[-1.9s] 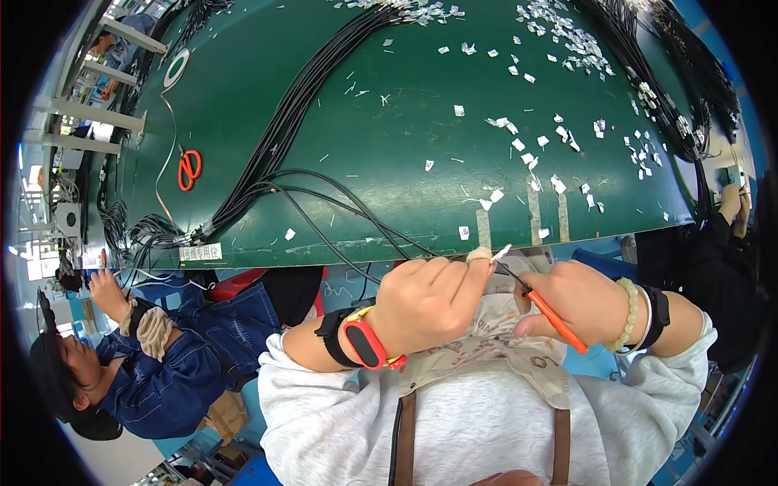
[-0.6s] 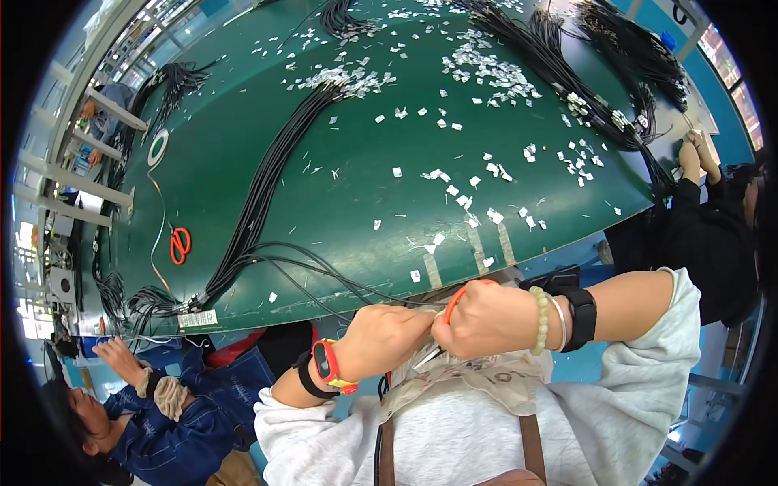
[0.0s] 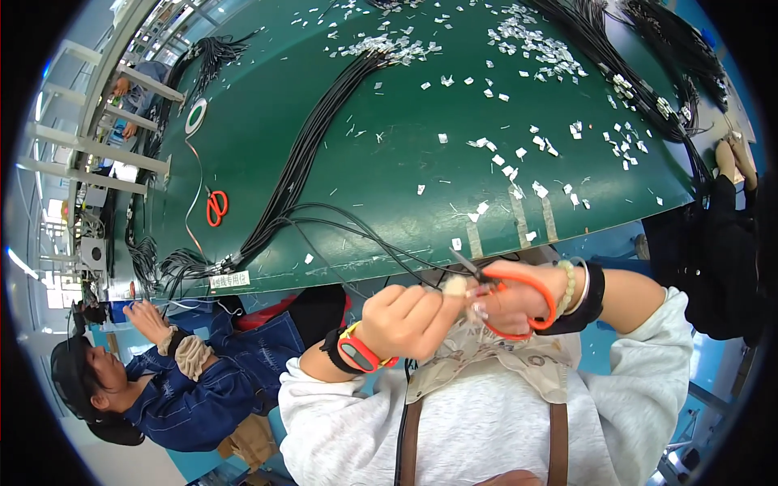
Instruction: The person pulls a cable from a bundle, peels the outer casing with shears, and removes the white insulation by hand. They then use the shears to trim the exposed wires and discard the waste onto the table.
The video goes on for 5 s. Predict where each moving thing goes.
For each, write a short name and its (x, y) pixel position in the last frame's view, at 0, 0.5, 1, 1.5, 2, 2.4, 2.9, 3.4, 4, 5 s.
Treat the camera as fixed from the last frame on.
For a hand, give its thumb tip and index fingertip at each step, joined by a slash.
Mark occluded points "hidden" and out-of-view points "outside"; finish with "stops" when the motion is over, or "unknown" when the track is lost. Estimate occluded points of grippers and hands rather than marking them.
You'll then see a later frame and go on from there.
orange-handled shears: (501, 289) (543, 231) (554, 255) (550, 258) (539, 267) (538, 275) (540, 278) (534, 257) (509, 306) (487, 310)
black cable: (377, 241) (367, 233) (370, 232) (370, 231) (370, 232) (367, 232) (360, 261) (370, 236) (363, 229) (360, 226)
left hand: (450, 293)/(448, 290) (463, 277)/(470, 263) (493, 273)/(498, 276) (478, 275)/(485, 284) (482, 283)/(489, 289) (485, 286)/(491, 289) (484, 292)/(487, 277) (477, 278)/(484, 268) (453, 295)/(461, 276) (461, 289)/(452, 294)
right hand: (476, 317)/(484, 326) (509, 227)/(503, 229) (523, 279)/(515, 259) (534, 304)/(517, 264) (500, 312)/(505, 277) (497, 298)/(500, 281) (499, 284)/(495, 271) (499, 262)/(500, 261) (509, 353)/(490, 312) (489, 335)/(469, 327)

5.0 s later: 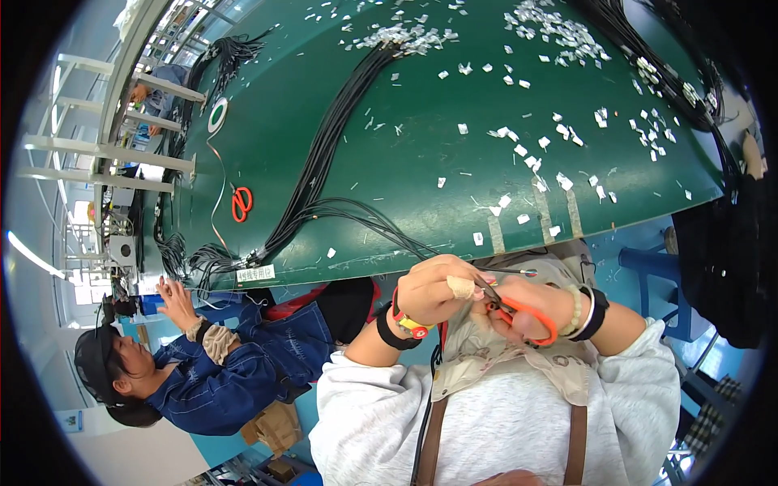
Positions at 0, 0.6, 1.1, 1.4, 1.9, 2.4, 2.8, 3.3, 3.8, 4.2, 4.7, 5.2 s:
orange-handled shears: (508, 310) (614, 232) (603, 241) (602, 238) (594, 247) (648, 422) (677, 401) (574, 229) (569, 230) (565, 239) (569, 257) (543, 255)
black cable: (383, 222) (396, 234) (396, 234) (396, 234) (396, 234) (396, 234) (396, 234) hidden hidden hidden hidden hidden
black cable: hidden hidden (339, 150) (348, 143) (362, 122) (393, 82) (435, 139) (391, 224) (390, 230) (390, 229) (392, 226) (395, 225)
left hand: (483, 287)/(473, 292) (332, 180)/(324, 178) (339, 158)/(330, 161) (356, 164)/(342, 173) (274, 114)/(278, 112) (382, 96)/(399, 90) (458, 144)/(463, 133) (513, 239)/(512, 228) (515, 236)/(516, 227) (516, 238)/(517, 228) (515, 232)/(532, 240) (515, 254)/(534, 247)
right hand: (508, 336)/(490, 325) (613, 243)/(607, 210) (604, 248)/(600, 217) (600, 248)/(597, 215) (578, 285)/(551, 245) (605, 376)/(626, 371) (666, 333)/(685, 318) (541, 231)/(574, 210) (537, 227)/(573, 207) (535, 237)/(567, 222) (546, 314)/(531, 187) (519, 313)/(518, 201)

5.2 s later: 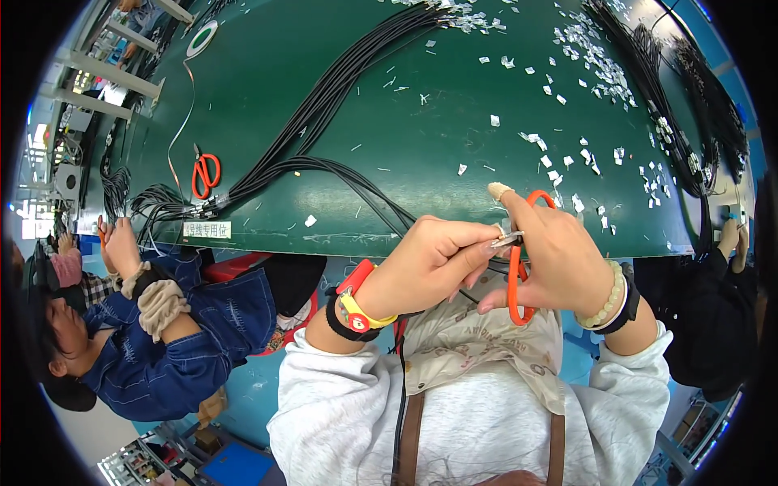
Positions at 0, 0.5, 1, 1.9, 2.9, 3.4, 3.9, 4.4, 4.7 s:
orange-handled shears: (518, 253) (518, 257) (565, 236) (514, 243) (533, 220) (552, 218) (550, 204) (565, 230) (589, 267)
black cable: (371, 190) (380, 177) (349, 188) (343, 175) (347, 174) (367, 181) (369, 175) (377, 169) (374, 168)
left hand: (493, 246)/(512, 242) (486, 240)/(507, 224) (498, 239)/(496, 250) (490, 239)/(484, 251) (474, 236)/(484, 230) (490, 224)/(495, 220) (492, 234)/(500, 221) (498, 207)/(499, 207) (483, 200)/(482, 192)
right hand: (484, 306)/(503, 194) (491, 313)/(491, 208) (536, 247)/(548, 222) (513, 247)/(510, 245) (508, 240)/(512, 218) (524, 223)/(552, 216) (523, 197)/(548, 183) (524, 226)/(561, 211) (578, 261)/(546, 228)

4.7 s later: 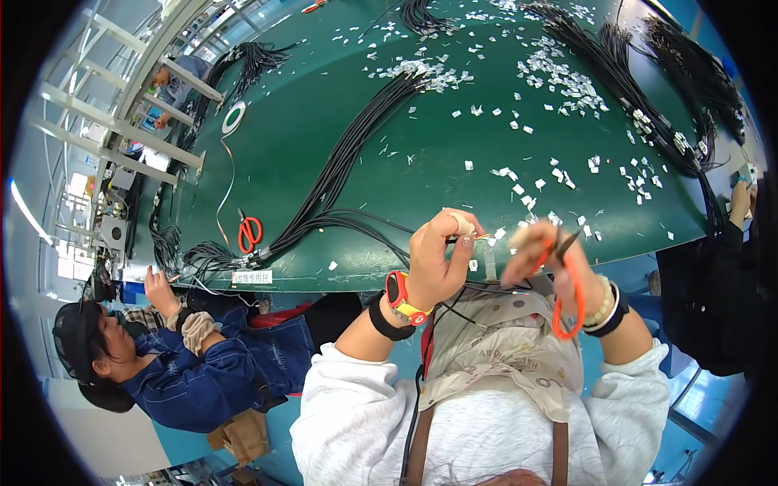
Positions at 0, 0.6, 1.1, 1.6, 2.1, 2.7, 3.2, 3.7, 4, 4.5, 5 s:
orange-handled shears: (562, 273) (504, 289) (496, 281) (494, 277) (528, 285) (540, 263) (536, 249) (514, 284) (508, 282) (507, 271) (589, 266)
black cable: (383, 220) (379, 220) (381, 219) (385, 216) (383, 229) (392, 223) (389, 223) (385, 218) (385, 220) (390, 220) (410, 231)
left hand: (471, 234)/(468, 228) (468, 244)/(461, 235) (467, 248)/(463, 246) (469, 244)/(465, 247) (479, 248)/(479, 242) (495, 252)/(491, 248) (485, 246)/(481, 242) (475, 237)/(470, 235) (476, 239)/(469, 238) (484, 245)/(475, 243) (370, 197)/(367, 185)
right hand: (544, 268)/(523, 248) (482, 299)/(478, 293) (486, 275)/(476, 305) (491, 250)/(479, 302) (524, 270)/(507, 297) (516, 267)/(514, 247) (507, 244)/(508, 243) (500, 282)/(496, 306) (496, 264)/(493, 304) (502, 244)/(485, 292) (593, 272)/(586, 245)

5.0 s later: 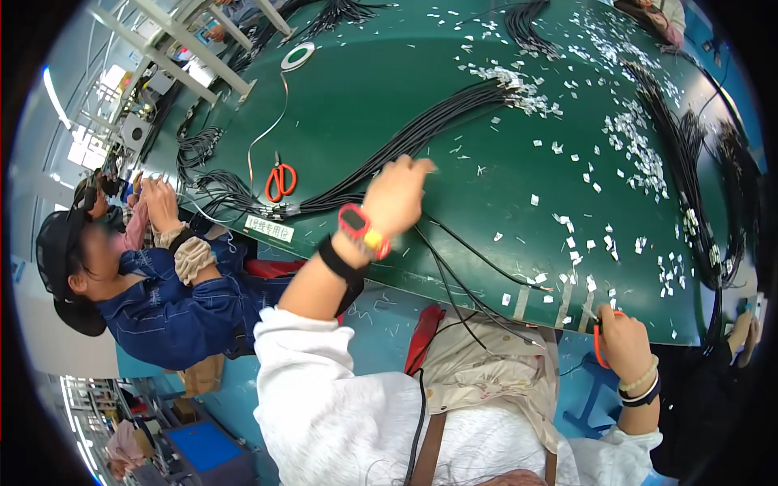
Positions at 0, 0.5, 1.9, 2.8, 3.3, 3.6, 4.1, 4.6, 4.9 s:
orange-handled shears: (602, 330) (613, 322) (592, 248) (595, 281) (592, 276) (572, 296) (564, 296) (545, 309) (545, 309)
black cable: hidden (425, 156) (414, 218) (416, 220) (420, 225) (410, 225) (414, 222) (425, 221) (427, 222)
left hand: (424, 188)/(424, 174) (415, 168)/(405, 161) (530, 244)/(542, 247) (533, 256)/(536, 253) (533, 260)/(537, 257) (516, 253)/(523, 272) (522, 249)/(527, 272) (526, 276)/(539, 276) (525, 278)/(536, 277)
right hand: (602, 337)/(607, 311) (605, 333)/(616, 305) (564, 226)/(600, 222) (559, 260)/(599, 260) (555, 257)/(593, 256) (533, 271)/(567, 284) (524, 312)/(558, 232) (501, 332)/(549, 241) (501, 331)/(553, 243)

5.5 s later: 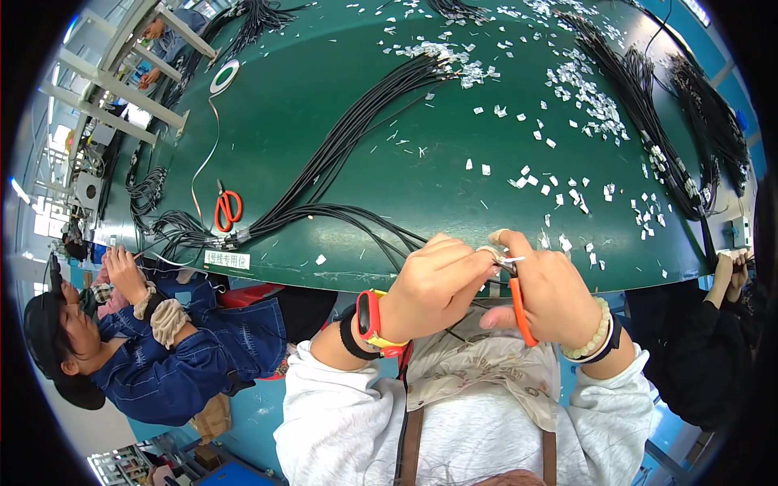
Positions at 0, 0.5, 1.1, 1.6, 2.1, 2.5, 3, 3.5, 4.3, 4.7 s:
orange-handled shears: (517, 294) (584, 292) (542, 284) (558, 227) (563, 229) (567, 231) (569, 269) (559, 274) (569, 260) (560, 264)
black cable: (387, 224) (381, 225) (381, 212) (374, 198) (386, 193) (381, 233) (363, 238) (362, 237) (370, 231) (364, 228)
left hand: (488, 269)/(492, 261) (493, 276)/(501, 275) (528, 266)/(521, 264) (544, 240)/(532, 235) (557, 210)/(547, 207) (519, 273)/(523, 263) (488, 275)/(489, 262) (480, 269)/(486, 260) (476, 240)/(482, 213) (489, 266)/(494, 258)
right hand: (474, 329)/(503, 241) (532, 292)/(563, 252) (541, 275)/(542, 276) (543, 240)/(542, 238) (560, 207)/(558, 179) (534, 236)/(549, 212) (522, 273)/(555, 251) (510, 271)/(548, 254) (523, 255)/(556, 238) (509, 260)/(545, 241)

